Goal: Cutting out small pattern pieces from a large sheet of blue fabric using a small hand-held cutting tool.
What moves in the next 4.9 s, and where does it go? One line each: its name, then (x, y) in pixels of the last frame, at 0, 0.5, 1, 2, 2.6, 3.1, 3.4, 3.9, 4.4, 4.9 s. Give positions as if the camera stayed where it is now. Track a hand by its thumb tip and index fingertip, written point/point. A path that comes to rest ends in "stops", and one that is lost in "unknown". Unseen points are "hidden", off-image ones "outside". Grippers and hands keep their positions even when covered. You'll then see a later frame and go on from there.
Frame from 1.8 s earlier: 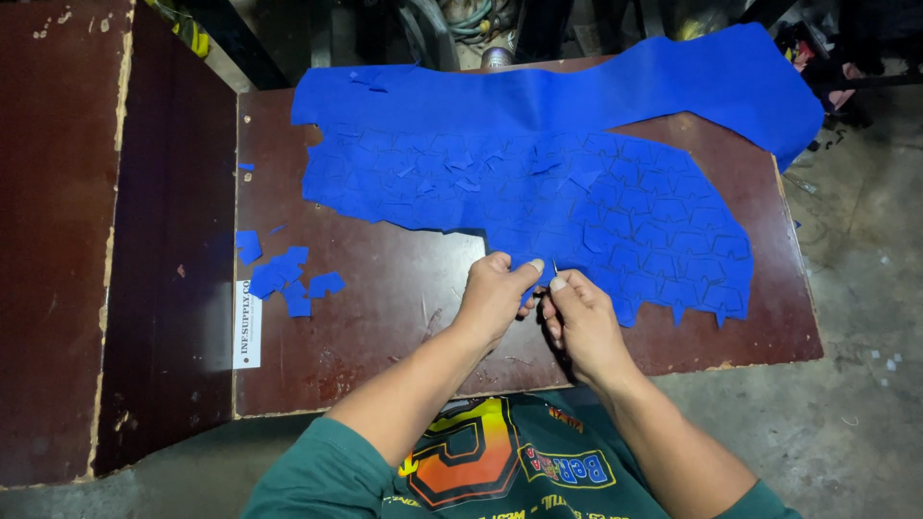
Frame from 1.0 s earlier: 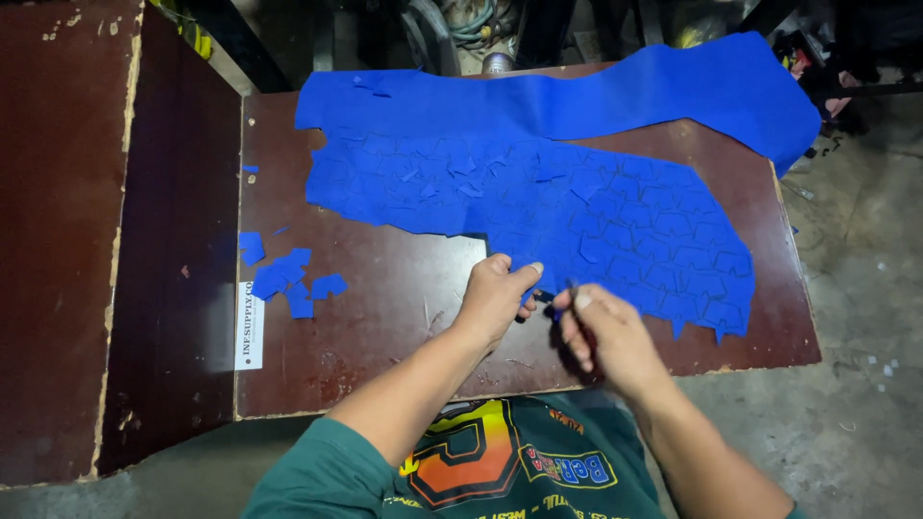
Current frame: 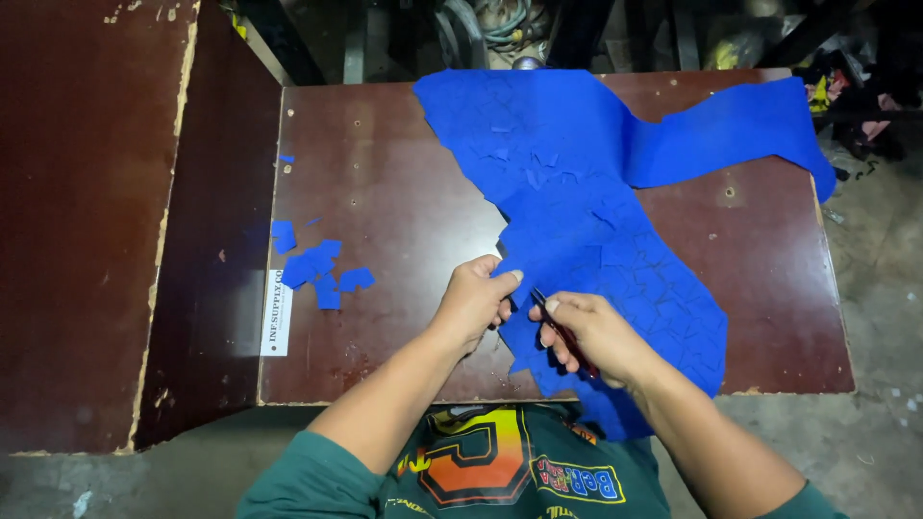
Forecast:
red-handled thread snips: (560, 327) (559, 316) (565, 322) (557, 317) (544, 298) (547, 303) (547, 301) (544, 297) (540, 289) (533, 284)
right hand: (547, 305)/(532, 318) (543, 293)/(534, 311) (547, 297)/(533, 314) (541, 293)/(528, 307) (538, 289)/(529, 306) (540, 289)/(530, 304) (540, 291)/(529, 304) (540, 291)/(529, 303) (536, 286)/(526, 300) (533, 286)/(523, 298)

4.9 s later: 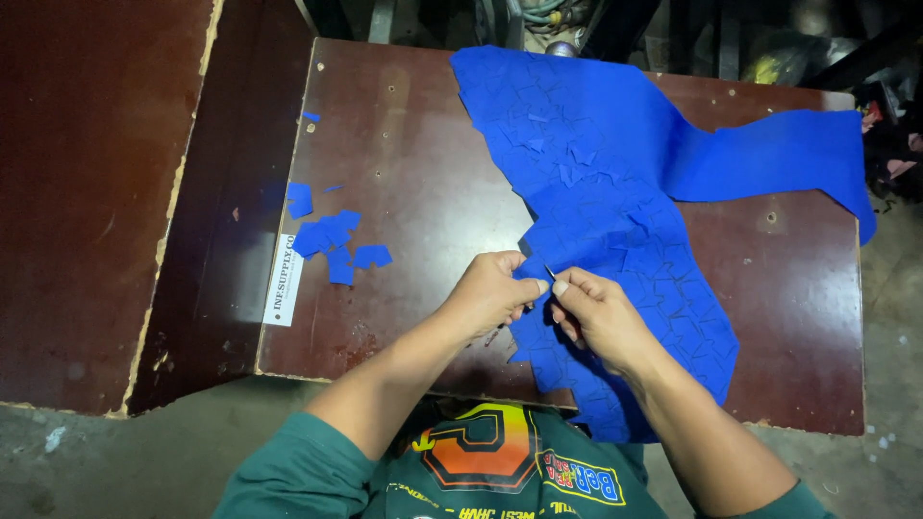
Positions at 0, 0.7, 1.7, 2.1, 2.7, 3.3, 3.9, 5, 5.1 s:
red-handled thread snips: (558, 285) (556, 282) (552, 280) (555, 282) (614, 264) (591, 280) (600, 287) (611, 298) (609, 301)
small blue fabric piece: hidden hidden (529, 274) (525, 276) (521, 253) (552, 249) (547, 253) (573, 259) (568, 255)
left hand: (535, 290)/(536, 292) (533, 278)/(535, 288) (535, 284)/(534, 296) (531, 293)/(531, 296) (519, 240)/(530, 240) (551, 251)/(549, 240) (551, 262)/(552, 248) (562, 262)/(562, 260) (556, 259)/(556, 251)
right hand: (558, 288)/(546, 299) (555, 284)/(541, 293) (551, 284)/(542, 296) (553, 276)/(541, 285) (596, 274)/(616, 241) (598, 270)/(585, 257) (605, 270)/(588, 255) (626, 256)/(605, 250) (628, 262)/(587, 256)

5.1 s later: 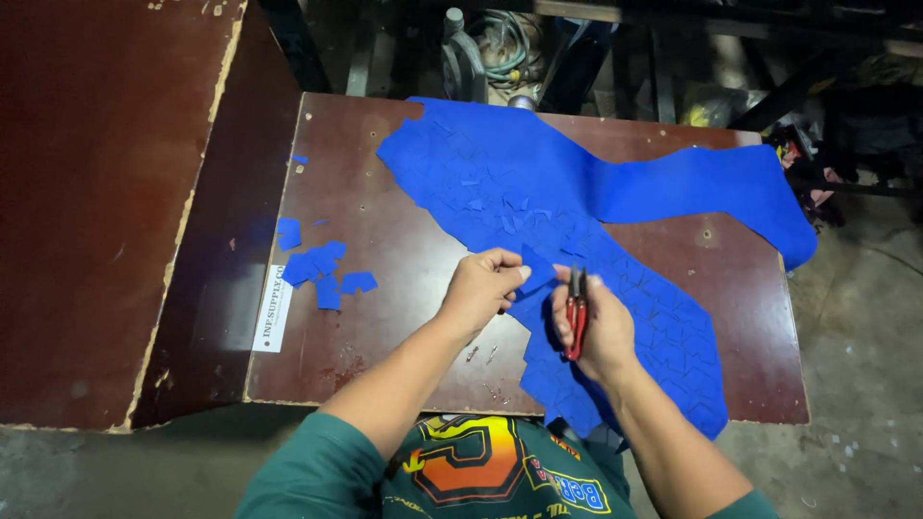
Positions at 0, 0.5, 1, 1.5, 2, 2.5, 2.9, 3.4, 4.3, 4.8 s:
red-handled thread snips: (575, 310) (554, 306) (553, 299) (551, 297) (552, 296) (551, 294) (552, 293) (553, 292) (578, 304) (559, 312)
small blue fabric piece: (537, 271) (531, 276) (532, 277) (532, 276) (532, 276) (534, 279) (535, 279) (536, 280) (546, 294) (532, 269)
left hand: (526, 274)/(526, 269) (517, 278)/(519, 280) (519, 279)/(520, 283) (523, 279)/(521, 284) (522, 278)/(521, 284) (524, 282)/(523, 287) (526, 282)/(523, 288) (527, 285)/(523, 291) (541, 305)/(531, 293) (516, 276)/(518, 270)
right hand: (589, 274)/(553, 272) (552, 294)/(534, 292) (551, 294)/(533, 297) (548, 293)/(533, 297) (547, 293)/(534, 298) (547, 288)/(541, 309) (548, 290)/(544, 308) (549, 289)/(543, 305) (559, 284)/(567, 281) (559, 290)/(540, 284)

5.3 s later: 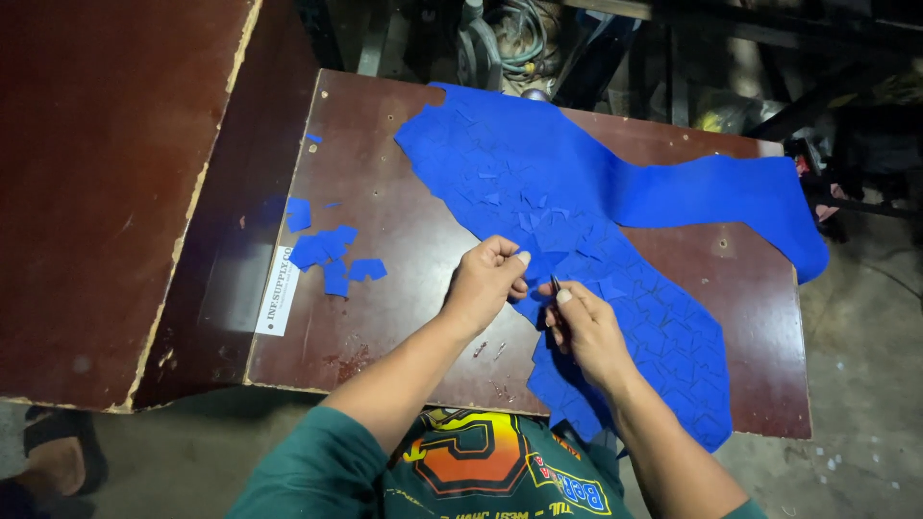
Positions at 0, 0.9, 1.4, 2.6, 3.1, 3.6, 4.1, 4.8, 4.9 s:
red-handled thread snips: (560, 300) (559, 296) (558, 297) (560, 290) (563, 291) (579, 311) (588, 301) (559, 307) (558, 307)
small blue fabric piece: (541, 262) (549, 267) (548, 268) (551, 274) (551, 276) (549, 279) (556, 294) (544, 268) (544, 268)
left hand: (525, 255)/(524, 260) (531, 264)/(532, 270) (533, 265)/(531, 270) (535, 274)/(538, 279) (534, 279)/(539, 282) (533, 284)/(538, 283) (545, 300)/(543, 294) (528, 273)/(533, 267) (527, 273)/(533, 267)
right hand: (561, 294)/(540, 293) (559, 292)/(541, 296) (559, 292)/(542, 294) (561, 290)/(549, 308) (561, 287)/(554, 312) (590, 278)/(565, 277) (565, 286)/(571, 285) (561, 292)/(539, 289) (559, 291)/(538, 291)

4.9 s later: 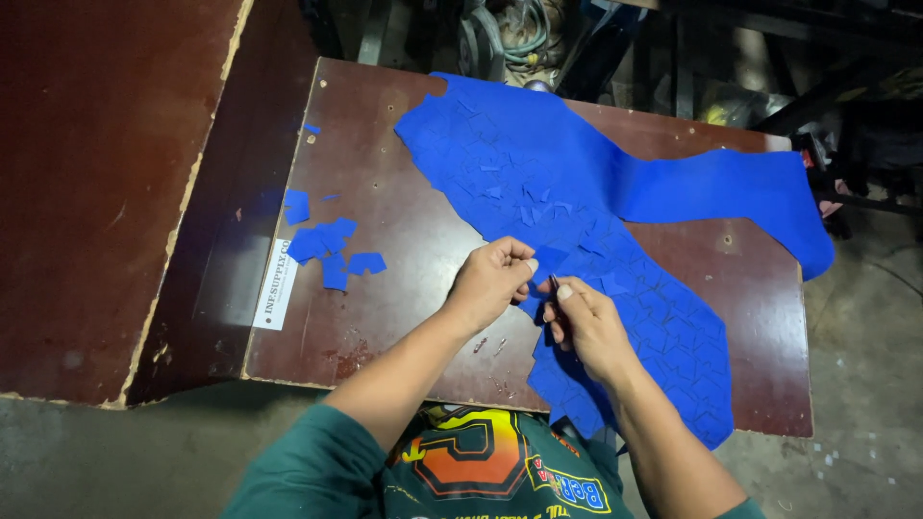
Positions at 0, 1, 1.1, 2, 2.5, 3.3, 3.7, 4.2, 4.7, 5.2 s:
left hand: (529, 269)/(535, 263) (529, 267)/(540, 252) (530, 266)/(542, 253) (534, 269)/(542, 258) (535, 271)/(540, 263) (536, 271)/(533, 269) (540, 281)/(537, 278) (537, 282)/(539, 282) stops

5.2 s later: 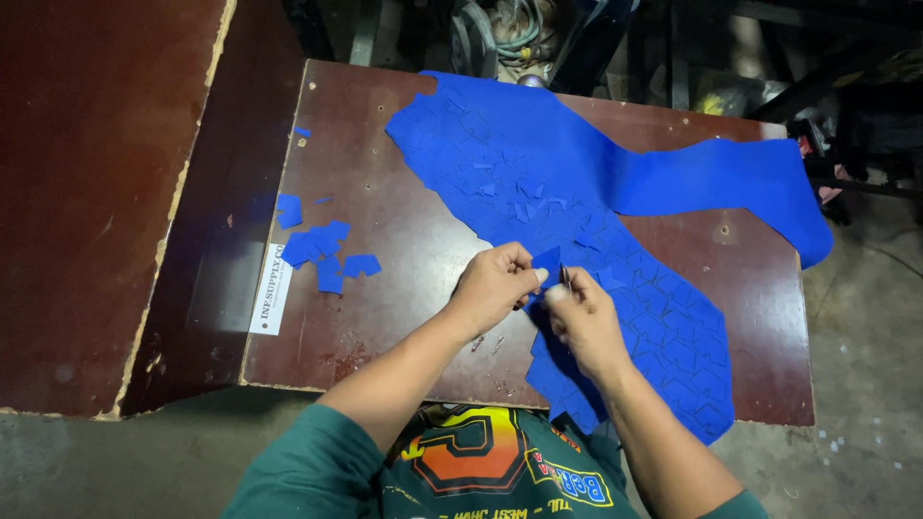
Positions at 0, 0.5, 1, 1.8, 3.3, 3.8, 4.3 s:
red-handled thread snips: (567, 285) (572, 306) (572, 290) (557, 296) (550, 287) stops
small blue fabric piece: (547, 267) (530, 261) (539, 288) (546, 268) stops
left hand: (536, 280)/(537, 282) (529, 261)/(531, 252) (540, 277)/(542, 268) (534, 266)/(534, 258) (539, 278)/(541, 274) stops
right hand: (553, 294)/(545, 286) (575, 283)/(550, 277) (544, 300)/(549, 289) (561, 285)/(539, 286) stops

